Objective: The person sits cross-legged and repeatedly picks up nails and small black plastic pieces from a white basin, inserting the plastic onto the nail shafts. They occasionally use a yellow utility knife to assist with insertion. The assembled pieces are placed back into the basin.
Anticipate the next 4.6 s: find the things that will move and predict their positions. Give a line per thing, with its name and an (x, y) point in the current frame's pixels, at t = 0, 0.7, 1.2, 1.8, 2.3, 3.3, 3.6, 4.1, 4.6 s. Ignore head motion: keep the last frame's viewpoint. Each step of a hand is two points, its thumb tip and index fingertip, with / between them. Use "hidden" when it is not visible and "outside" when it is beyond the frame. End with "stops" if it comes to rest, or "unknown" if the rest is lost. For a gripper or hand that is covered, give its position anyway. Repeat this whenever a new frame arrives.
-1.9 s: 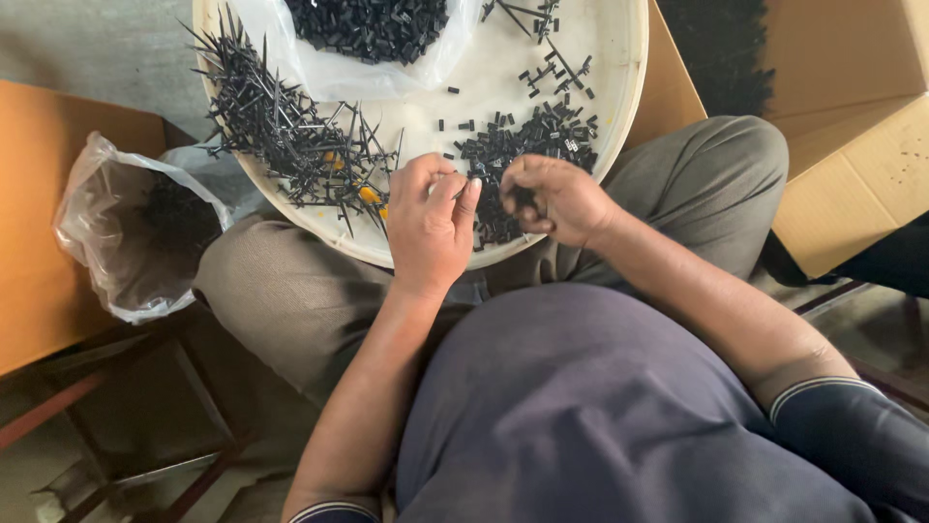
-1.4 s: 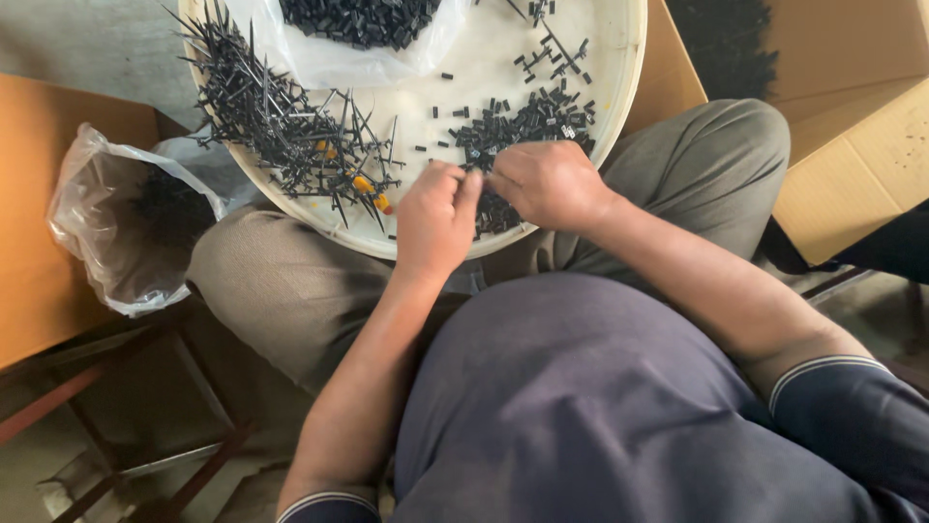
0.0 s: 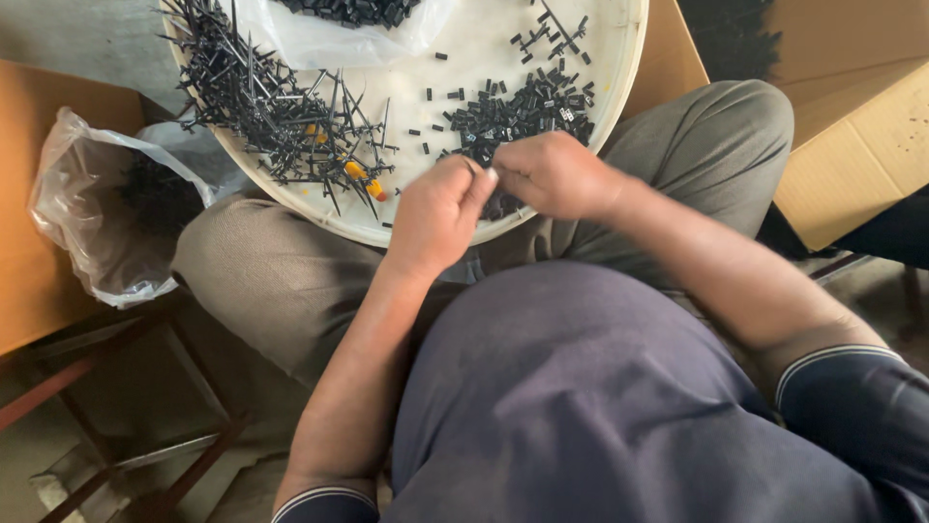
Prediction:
black nail-like plastic stem: (485, 167) (498, 202) (431, 156) (433, 153) (363, 142) (463, 179) (467, 182) (467, 180) (483, 187)
left hand: (494, 174)/(478, 186) (508, 225)/(495, 229) (448, 153)/(443, 139) (456, 149)/(454, 147) (374, 139)/(379, 130) (469, 183)/(470, 173) (467, 185)/(470, 178) (466, 183)/(460, 177) (492, 193)/(488, 179)
right hand: (498, 184)/(516, 182) (525, 221)/(528, 223) (524, 129)/(510, 159) (511, 149)/(496, 175) (515, 132)/(506, 154) (485, 176)/(477, 163) (480, 191)/(480, 174) (482, 187)/(482, 179) (489, 189)/(491, 190)

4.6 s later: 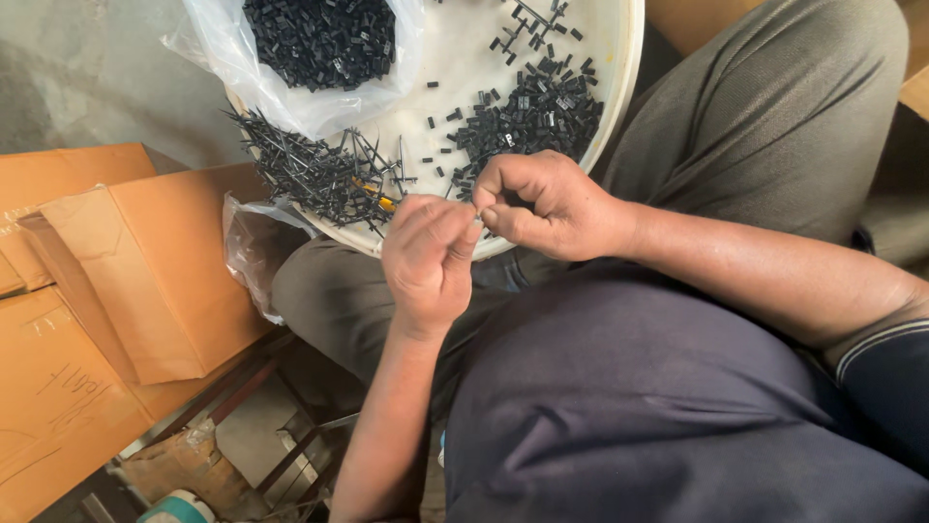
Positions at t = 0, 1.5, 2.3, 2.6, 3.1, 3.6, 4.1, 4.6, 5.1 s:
black nail-like plastic stem: (476, 216) (445, 220) (455, 219) (455, 217) (459, 216) (462, 218) (468, 213) (477, 218) (478, 213)
left hand: (483, 222)/(473, 211) (452, 207)/(464, 201) (460, 205)/(472, 207) (459, 204)/(480, 213) (461, 203)/(483, 215) (487, 216)/(482, 201) (473, 215)/(468, 214) (479, 226)/(471, 211) (482, 217)/(473, 212)
right hand: (489, 214)/(493, 212) (494, 195)/(488, 176) (490, 210)/(472, 195) (481, 200)/(481, 193) (481, 202)/(481, 199) (483, 199)/(486, 194) (480, 204)/(476, 201) (483, 211)/(478, 202) (489, 206)/(485, 203)

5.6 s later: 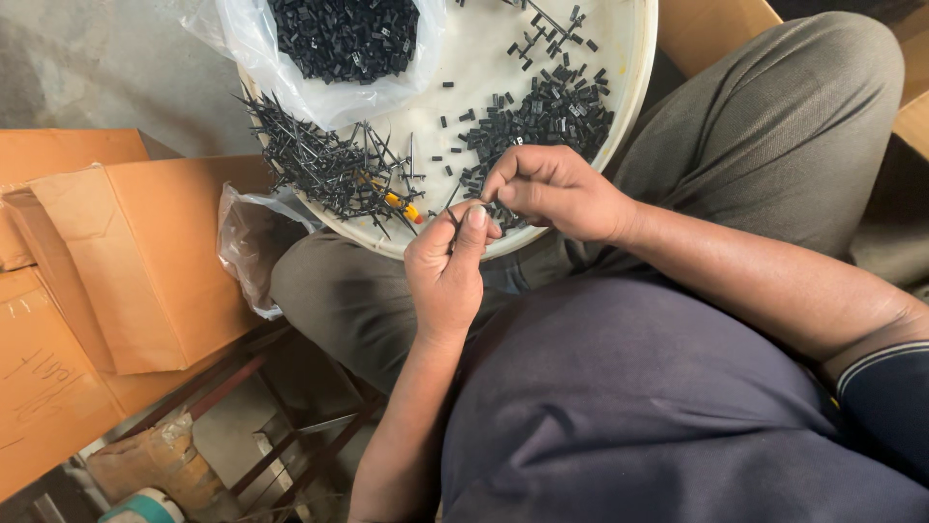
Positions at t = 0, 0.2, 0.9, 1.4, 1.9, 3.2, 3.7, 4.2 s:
black nail-like plastic stem: (464, 218) (498, 208) (424, 161) (453, 142) (449, 149) (423, 132) (360, 148) (433, 159)
left hand: (477, 209)/(492, 211) (503, 207)/(495, 200) (430, 167)/(445, 157) (427, 166)/(440, 153) (437, 176)/(446, 176) (438, 127)/(447, 147) (370, 140)/(382, 140) (445, 167)/(441, 163)
right hand: (505, 190)/(492, 198) (508, 157)/(499, 200) (520, 129)/(516, 141) (487, 135)/(504, 132) (471, 138)/(498, 134) (495, 162)/(503, 153) (512, 129)/(509, 139) (511, 140)/(507, 140)

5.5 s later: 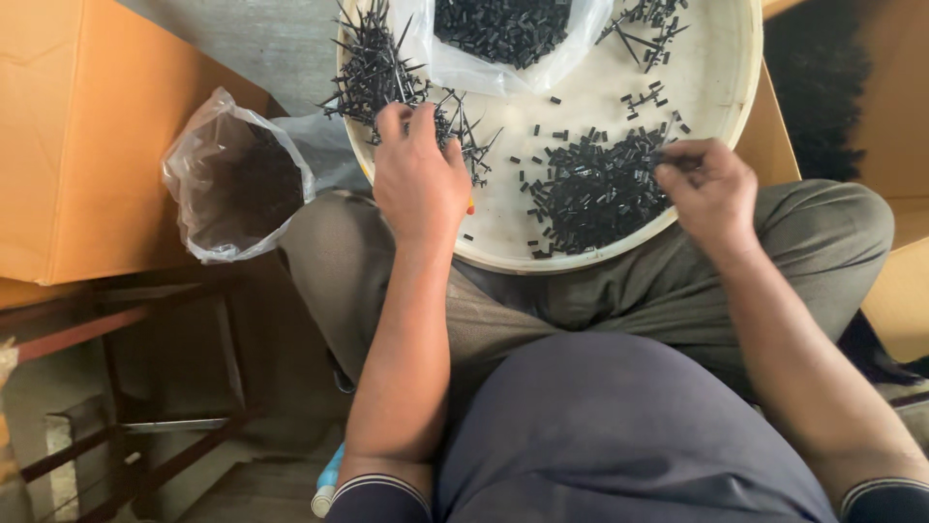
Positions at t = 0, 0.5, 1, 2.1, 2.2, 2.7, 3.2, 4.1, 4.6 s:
black nail-like plastic stem: (671, 145) (594, 196) (591, 185) (603, 192) (605, 194) (603, 197) (595, 196) (573, 182) (615, 200)
left hand: (459, 144)/(433, 112) (586, 208)/(581, 195) (585, 189)/(578, 186) (595, 197)/(593, 184) (596, 199)/(594, 187) (590, 201)/(593, 183) (586, 197)/(577, 193) (562, 177)/(564, 189) (604, 202)/(601, 200)
right hand: (660, 169)/(671, 152) (601, 209)/(610, 193) (610, 210)/(619, 172) (600, 192)/(594, 204) (588, 200)/(586, 206) (583, 204)/(574, 213) (585, 213)/(585, 203) (603, 207)/(601, 203) (600, 217)/(596, 211)

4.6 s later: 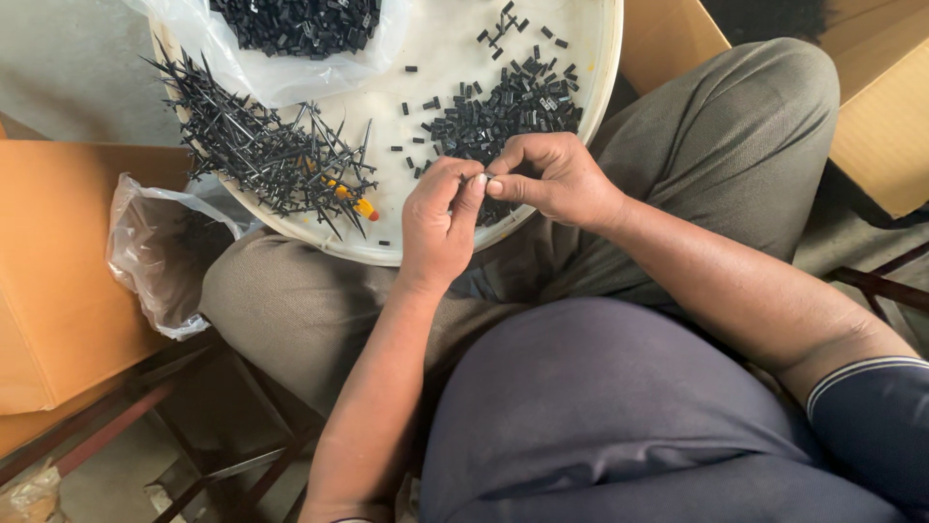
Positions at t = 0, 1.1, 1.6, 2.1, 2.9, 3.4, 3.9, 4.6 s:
yellow utility knife: (341, 190) (341, 190) (341, 190) (341, 190) (341, 190) (341, 190) (341, 190) (383, 216)
black nail-like plastic stem: (479, 179) (488, 176) (478, 176) (471, 196) (471, 199) (471, 209) (357, 152) (237, 177)
left hand: (481, 177)/(480, 175) (479, 193)/(486, 174) (484, 179)/(483, 176) (479, 193)/(490, 201) (475, 204)/(486, 213) (477, 201)/(485, 216) (362, 149)/(396, 164) (225, 177)/(254, 177)
right hand: (492, 188)/(491, 181) (498, 179)/(498, 181) (500, 181)/(496, 186) (493, 211)/(496, 192) (489, 233)/(496, 204) (492, 230)/(500, 215) (505, 113)/(515, 107) (402, 224)/(416, 200)

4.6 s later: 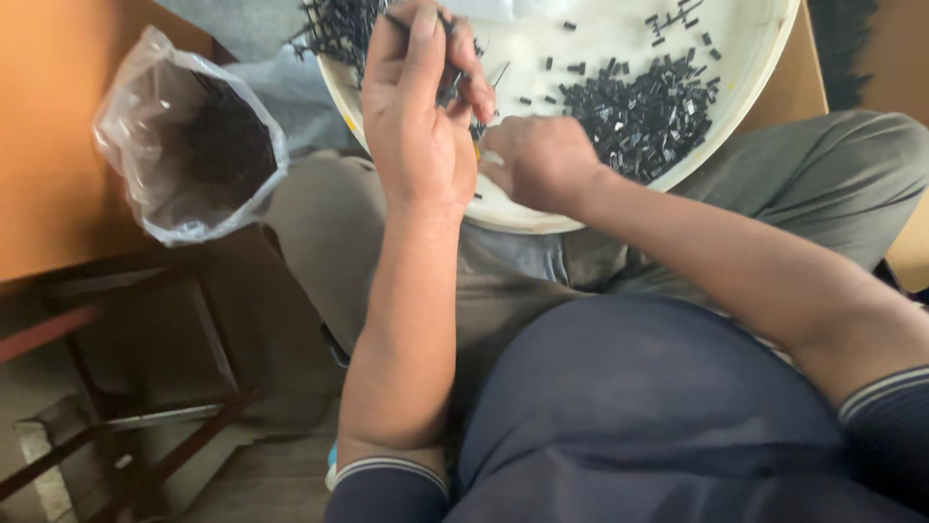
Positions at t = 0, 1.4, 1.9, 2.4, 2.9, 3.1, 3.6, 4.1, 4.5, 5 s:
yellow utility knife: (479, 151) (698, 200) (676, 214) (703, 226) (695, 236) (691, 238) (691, 243) (685, 244) (690, 234) (701, 229)
black nail-like plastic stem: (433, 29) (598, 167) (604, 215) (633, 230) (632, 240) (631, 241) (634, 243) (633, 243) (632, 242) (648, 231)
left hand: (425, 22)/(445, 38) (606, 167)/(611, 176) (615, 204)/(619, 215) (649, 230)/(645, 243) (644, 239)/(645, 253) (645, 241)/(646, 254) (647, 241)/(646, 260) (646, 242)/(645, 259) (644, 240)/(642, 258) (657, 235)/(647, 234)
right hand: (483, 169)/(500, 152) (651, 218)/(618, 173) (650, 176)/(632, 158) (655, 281)/(655, 229) (648, 291)/(649, 241) (644, 290)/(648, 240) (645, 292)/(649, 244) (640, 290)/(650, 246) (641, 285)/(651, 236) (651, 239)/(649, 228)

